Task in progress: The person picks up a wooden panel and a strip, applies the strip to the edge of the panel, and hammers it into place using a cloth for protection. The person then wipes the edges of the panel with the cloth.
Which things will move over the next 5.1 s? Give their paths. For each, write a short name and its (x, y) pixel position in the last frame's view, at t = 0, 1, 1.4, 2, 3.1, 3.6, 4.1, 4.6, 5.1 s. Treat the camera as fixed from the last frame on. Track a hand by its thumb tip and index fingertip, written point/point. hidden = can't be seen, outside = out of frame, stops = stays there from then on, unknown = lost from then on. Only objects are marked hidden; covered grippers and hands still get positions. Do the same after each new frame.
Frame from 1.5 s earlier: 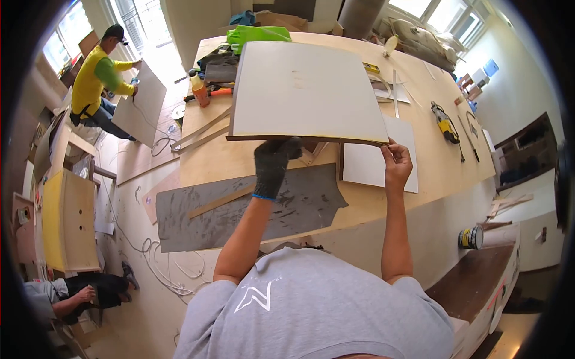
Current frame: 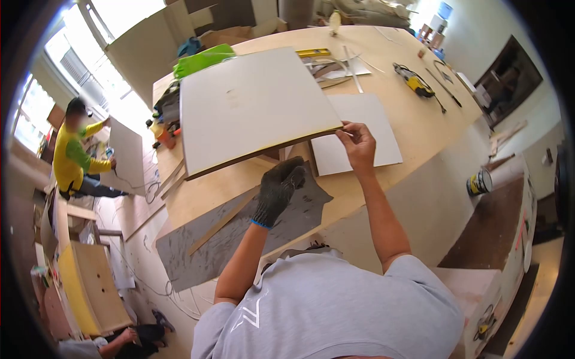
dark brown edge strip: (265, 151) (273, 149) (274, 149) (275, 149) (273, 149) (285, 144) (294, 140) stops
left hand: (301, 170)/(300, 162) (291, 178)/(289, 171) (294, 186)/(291, 180) (291, 193)/(290, 188) (280, 191)/(278, 187) (312, 101)/(312, 86) (300, 92)/(306, 74) stops
right hand: (338, 132)/(344, 127) (338, 130)/(344, 129) (338, 130)/(344, 128) (333, 129)/(340, 120) (339, 133)/(337, 121) (340, 131)/(347, 116) (341, 129)/(343, 126) (345, 137)/(338, 130) (344, 138)/(337, 129)

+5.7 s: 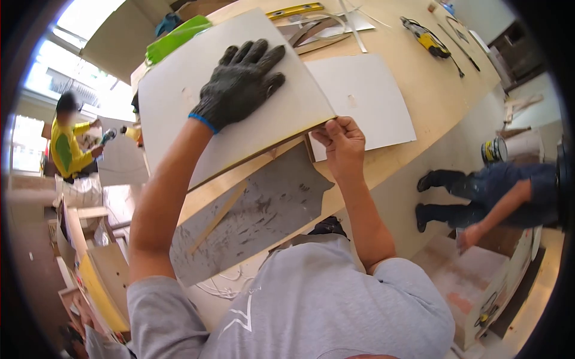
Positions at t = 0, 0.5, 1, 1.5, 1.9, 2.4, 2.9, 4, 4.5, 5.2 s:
dark brown edge strip: (262, 151) (243, 165) stops
left hand: (279, 76)/(278, 48) (230, 101)/(230, 69) (203, 110)/(203, 81) (206, 103)/(208, 75) (208, 105)/(210, 76) (184, 114)/(188, 91) (189, 108)/(189, 84) (198, 81)/(204, 67) (87, 156)/(84, 141) (168, 237)/(170, 234)
right hand: (330, 122)/(331, 120) (257, 186)/(258, 178) (254, 153)/(248, 159) (235, 170)/(222, 171) (195, 199)/(191, 193) (174, 210)/(164, 201) (210, 184)/(228, 145) (277, 198)/(277, 195) (277, 210)/(276, 207) (193, 233)/(193, 224)

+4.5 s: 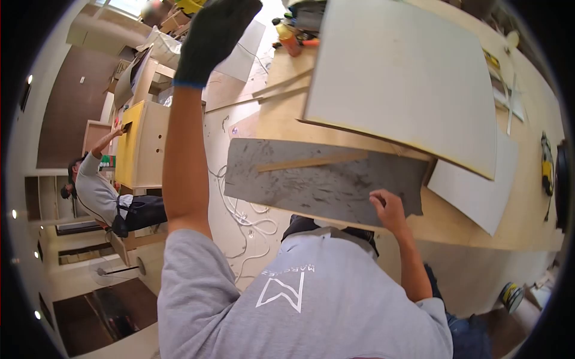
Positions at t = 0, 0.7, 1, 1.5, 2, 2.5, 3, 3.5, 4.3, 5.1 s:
claw hammer with orange and black handle: (308, 43) (308, 43) (308, 43) (308, 43) (311, 43) (318, 22) (338, 28) (315, 49) (273, 216) (381, 274)
orange drink bottle: (287, 39) (287, 39) (287, 39) (284, 33) (277, 46) stops
left hand: (257, 6)/outside (247, 142)/(250, 140) (221, 155)/(223, 150) (215, 194)/(215, 190) (215, 193)/(215, 190) (218, 206)/(218, 204) (213, 202)/(214, 199) (203, 191)/(204, 187) (265, 180)/(271, 168) (441, 140)/(448, 131)
right hand: (373, 199)/(373, 195) (285, 159)/(291, 151) (303, 79)/(308, 74) (279, 48)/(290, 37) (315, 48)/(312, 40) (317, 27)/(319, 23) (331, 25)/(341, 25) (308, 40)/(319, 46) (293, 231)/(300, 209) (368, 280)/(372, 271)

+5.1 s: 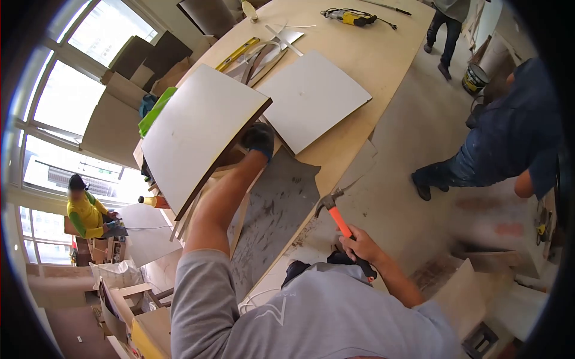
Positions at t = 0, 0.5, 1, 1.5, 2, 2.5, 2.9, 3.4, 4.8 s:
claw hammer with orange and black handle: (341, 224) (344, 202) (327, 173) (348, 127) (356, 102) (351, 114) (308, 145) (295, 151) (328, 151)
yellow cloth: hidden (273, 117) (263, 142) (263, 142) hidden hidden hidden hidden (319, 157)
small white square panel: (314, 99) (314, 99) (314, 99) (314, 99) (314, 87) (315, 79) stops
left hand: (258, 130)/(254, 122) (288, 128)/(287, 126) (262, 168)/(261, 158) (285, 138)/(280, 143) (290, 108)/(284, 109) (292, 180)/(286, 173) (178, 222)/(181, 216) (255, 159)/(242, 154) (294, 186)/(274, 162)
right hand: (341, 239)/(337, 232) (339, 207)/(335, 200) (319, 174)/(322, 173) (337, 128)/(342, 127) (348, 107)/(353, 105) (346, 114)/(349, 115) (306, 139)/(307, 145) (286, 144)/(288, 132) (319, 157)/(318, 153)

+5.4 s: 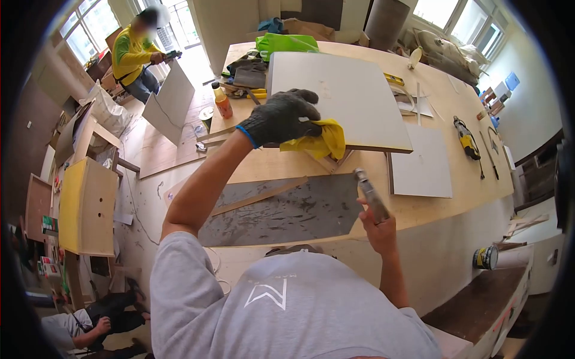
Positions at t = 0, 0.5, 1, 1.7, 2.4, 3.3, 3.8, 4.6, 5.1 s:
claw hammer with orange and black handle: (376, 205) (336, 178) (382, 164) (396, 179) (416, 179) (359, 142) (357, 162) (309, 168) (315, 177)
yellow cloth: (322, 139) (311, 141) (324, 163) (345, 183) (361, 183) (276, 158) (302, 175) (303, 137) (302, 138)
left hand: (315, 131)/(315, 120) (293, 119)/(269, 86) (336, 142)/(341, 124) (353, 180)/(353, 164) (350, 208)/(355, 193) (286, 140)/(281, 136) (286, 150)/(283, 145) (282, 113)/(287, 123) (280, 110)/(285, 121)
right hand: (359, 211)/(361, 202) (332, 184)/(334, 172) (347, 163)/(353, 151) (374, 174)/(367, 177) (392, 176)/(389, 173) (340, 140)/(342, 133) (330, 164)/(335, 161) (305, 175)/(308, 165) (309, 178)/(310, 165)

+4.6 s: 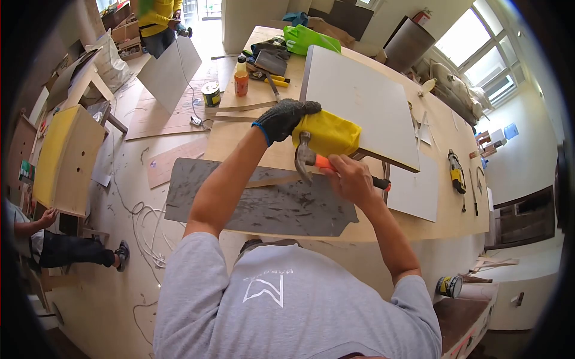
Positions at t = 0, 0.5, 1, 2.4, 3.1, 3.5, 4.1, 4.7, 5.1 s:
claw hammer with orange and black handle: (332, 165) (335, 175) (331, 167) (354, 180) (341, 173) (360, 178) (339, 175) (356, 190) (353, 208)
yellow cloth: (329, 134) (328, 134) (327, 132) (328, 133) (328, 133) (327, 133) (328, 134) (326, 133) (340, 139)
left hand: (318, 106)/(317, 116) (317, 102)/(315, 114) (317, 106)/(314, 113) (321, 104)/(317, 113) (320, 105)/(317, 113) (321, 104)/(316, 113) (321, 104)/(317, 115) (322, 102)/(316, 113) (350, 127)/(350, 114)
right hand: (327, 171)/(332, 162) (328, 174)/(332, 162) (324, 178)/(329, 167) (347, 183)/(355, 180) (334, 180)/(339, 176) (348, 184)/(358, 181) (330, 175)/(340, 172) (348, 192)/(358, 189) (344, 212)/(353, 211)

